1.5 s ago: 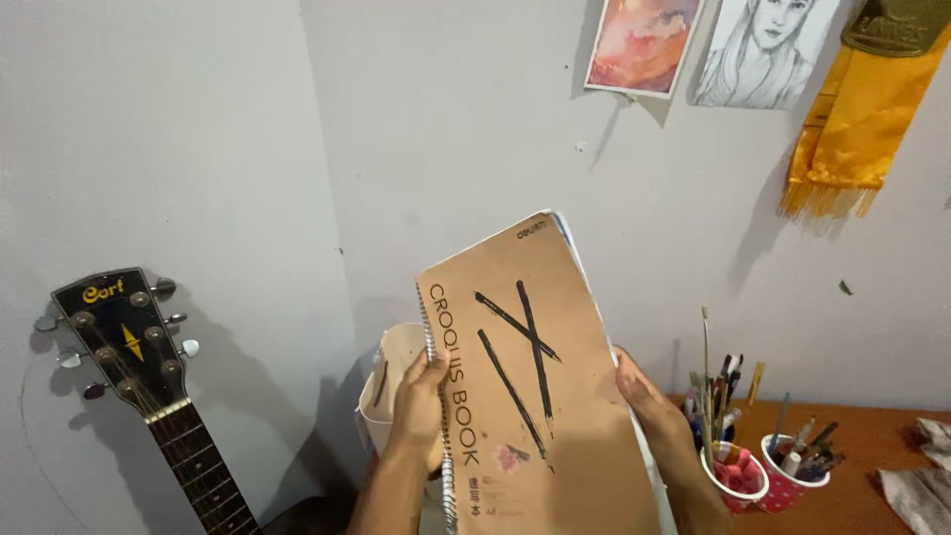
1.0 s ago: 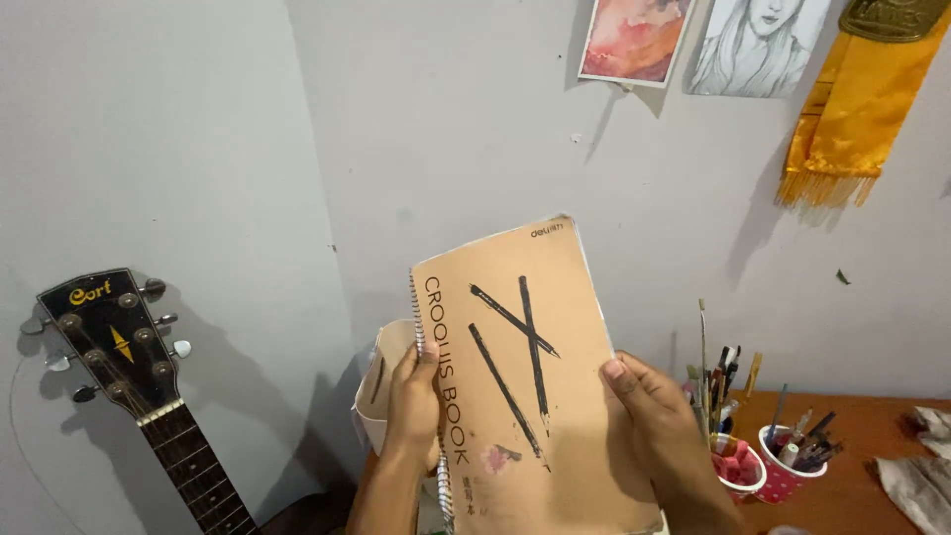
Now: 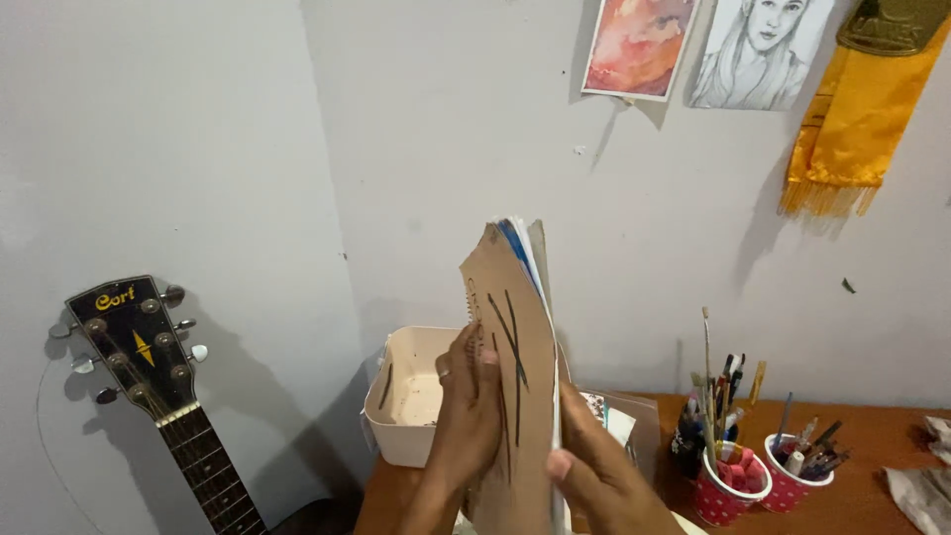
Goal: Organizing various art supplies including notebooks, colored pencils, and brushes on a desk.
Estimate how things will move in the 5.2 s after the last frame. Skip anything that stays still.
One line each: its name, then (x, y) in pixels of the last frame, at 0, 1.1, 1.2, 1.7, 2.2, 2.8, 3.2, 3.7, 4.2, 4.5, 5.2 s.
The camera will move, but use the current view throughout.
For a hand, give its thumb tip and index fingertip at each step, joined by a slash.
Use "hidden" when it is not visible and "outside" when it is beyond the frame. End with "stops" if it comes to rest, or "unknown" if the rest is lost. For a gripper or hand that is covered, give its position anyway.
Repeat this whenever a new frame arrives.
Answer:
brown spiral croquis sketchbook: (514, 389) (551, 245) (497, 276) (476, 304) (486, 308) (471, 307) (476, 311) (464, 278) stops
clear plastic oil pastel case: hidden (479, 502) (479, 502) (479, 502) (479, 502) (479, 502) (479, 502) outside outside (537, 476) (444, 336)
left hand: (482, 346)/(468, 326) (407, 344)/(401, 320) (403, 348)/(394, 325) (390, 358)/(383, 339) (395, 355)/(390, 340) (403, 356)/(397, 342) (418, 361)/(411, 345) (479, 380)/(476, 354) (432, 360)/(424, 335) (403, 347)/(403, 330) (344, 347)/(352, 338)
right hand: (555, 439)/(543, 378) (608, 300)/(611, 299) (548, 292)/(561, 288) (519, 302)/(531, 296) (535, 292)/(556, 296) (520, 290)/(549, 291) (548, 305)/(592, 285) outside/(559, 476) outside/(585, 509) (623, 473)/(639, 399) (490, 337)/(504, 303)

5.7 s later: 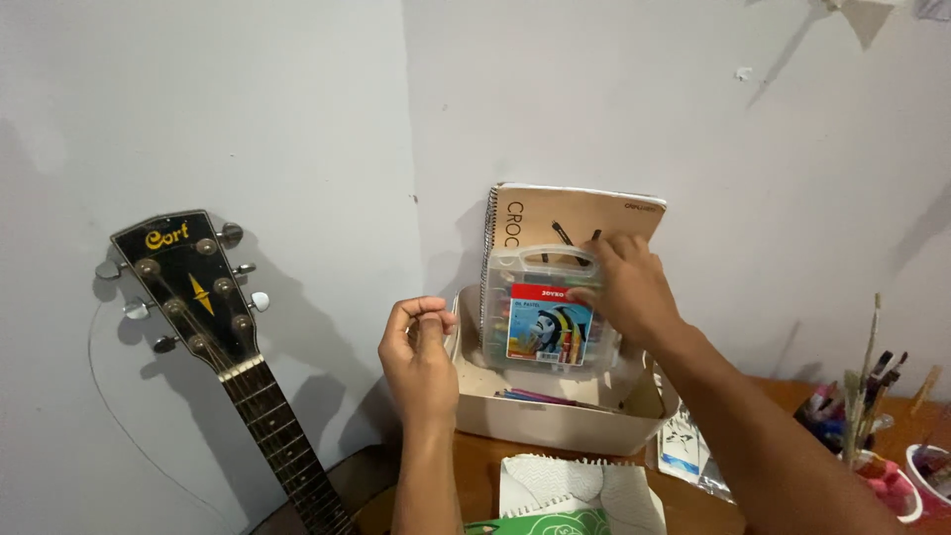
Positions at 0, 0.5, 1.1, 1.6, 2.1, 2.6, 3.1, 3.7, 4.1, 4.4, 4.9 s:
clear plastic oil pastel case: (550, 312) (539, 318) (559, 329) stops
folded white, yellow and pink book covers: outside outside outside outside (594, 466) (666, 403) (680, 387) (676, 387) (698, 370) (684, 362) (730, 352)
left hand: (434, 311)/(446, 305) (457, 316)/(469, 311) (457, 316)/(469, 311) (519, 534)/(507, 490) (520, 418)/(516, 399) (570, 345)/(552, 323) (560, 368)/(584, 350) (491, 363)/(533, 325) (522, 389)/(562, 357) (546, 396)/(565, 356) (661, 400)/(654, 345)
right hand: (572, 300)/(589, 247) (579, 309)/(590, 254) (561, 483)/(561, 424) outside (645, 393)/(611, 402) (684, 387)/(654, 372) (734, 400)/(718, 354) (804, 395)/(777, 345) (813, 401)/(811, 345) (772, 412)/(777, 343) (712, 411)/(691, 377)

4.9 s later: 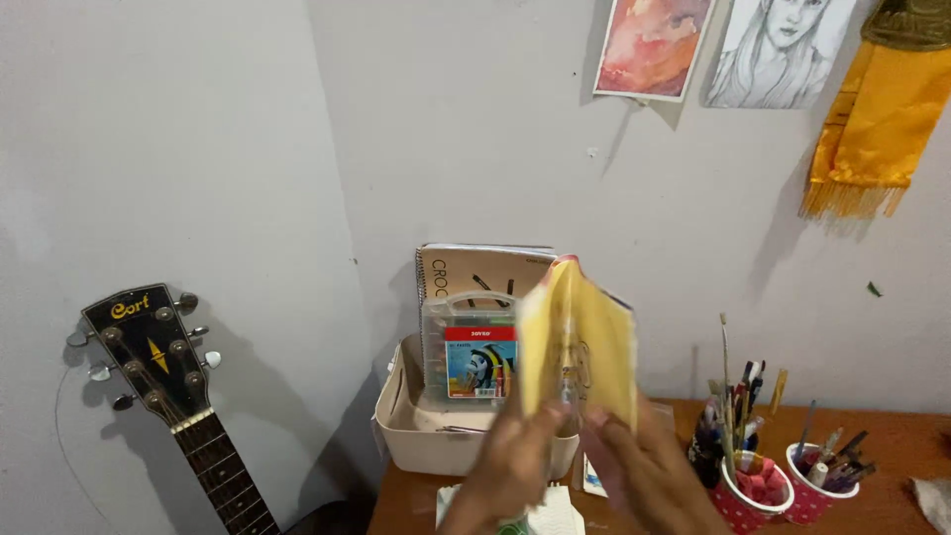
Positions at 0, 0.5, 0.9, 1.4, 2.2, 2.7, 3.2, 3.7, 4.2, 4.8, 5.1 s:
folded white, yellow and pink book covers: (574, 354) (567, 391) (567, 376) (453, 362) (428, 368) (421, 369) (430, 341) stops
green coloring book with loose papers: (514, 528) (514, 528) (514, 528) (514, 528) (514, 528) outside (523, 514) (536, 436) (542, 394) (563, 353) (574, 355)
small colorful landscape painting: hidden hidden hidden hidden hidden hidden hidden outside (510, 512) (501, 482) (495, 474)
left hand: (547, 402)/(552, 362) (560, 391)/(525, 325) (532, 379)/(527, 369) (440, 369)/(435, 351) (449, 405)/(458, 362) (456, 404)/(461, 368) (470, 392)/(475, 382) (505, 403)/(505, 394) (449, 346)/(482, 342) (497, 382)/(496, 359) (489, 371)/(499, 367)
right hand: (598, 409)/(591, 387) (593, 399)/(571, 395) (612, 381)/(600, 373) (526, 346)/(526, 354) (504, 430)/(519, 420) outside/(485, 533) (551, 462)/(546, 447) (587, 375)/(605, 344) (569, 377)/(579, 348) (605, 353)/(601, 330) (615, 351)/(611, 329)

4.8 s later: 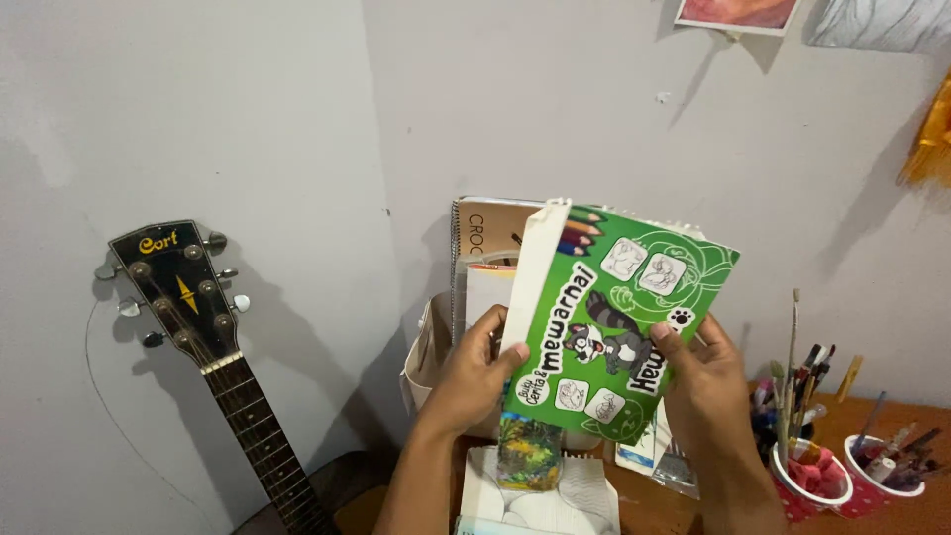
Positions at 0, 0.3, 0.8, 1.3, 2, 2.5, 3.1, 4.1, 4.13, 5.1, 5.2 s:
green coloring book with loose papers: (612, 324) (624, 328) (620, 351) (641, 345) (620, 354) (611, 370) (635, 343) (598, 370) (593, 373) (554, 418) (552, 413)
small colorful landscape painting: (529, 450) (523, 442) (522, 438) (527, 409) (514, 363) (512, 363) (503, 353) (510, 347) (507, 350) hidden hidden
left hand: (531, 349)/(531, 325) (524, 337)/(534, 334) (523, 400)/(528, 364) (521, 370)/(512, 369) (487, 316)/(494, 321) (472, 309)/(491, 315) (484, 307)/(495, 313) (504, 325)/(511, 333) (503, 325)/(512, 332) (527, 355)/(508, 316) (529, 351)/(492, 293)
right hand: (656, 328)/(651, 303) (666, 327)/(662, 303) (671, 336)/(672, 322) (696, 331)/(698, 320) (675, 338)/(678, 323) (668, 345)/(667, 334) (698, 339)/(686, 311) (649, 351)/(643, 326) (642, 355)/(635, 329) (599, 384)/(638, 332) (600, 383)/(626, 335)

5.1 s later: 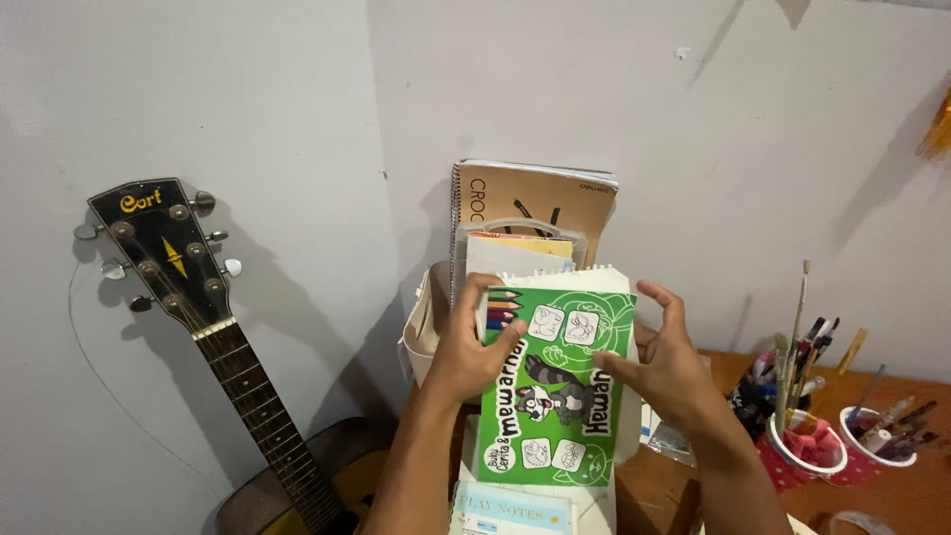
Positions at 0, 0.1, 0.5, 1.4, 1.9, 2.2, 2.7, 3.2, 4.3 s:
green coloring book with loose papers: (553, 385) (551, 380) (556, 368) (560, 339) (569, 315) (571, 298) (560, 330) (557, 336) (546, 323)
left hand: (527, 321)/(509, 281) (529, 317)/(492, 257) (517, 341)/(515, 315) (516, 330)/(516, 312) (507, 298)/(506, 289) (506, 289)/(495, 270) (504, 296)/(496, 248) (504, 297)/(514, 260) (464, 293)/(462, 246)
right hand: (599, 352)/(641, 301) (600, 351)/(628, 303) (602, 355)/(598, 343) (611, 340)/(607, 323) (616, 343)/(606, 326) (623, 336)/(611, 313) (614, 352)/(597, 311) (609, 348)/(592, 306) (577, 377)/(581, 329)

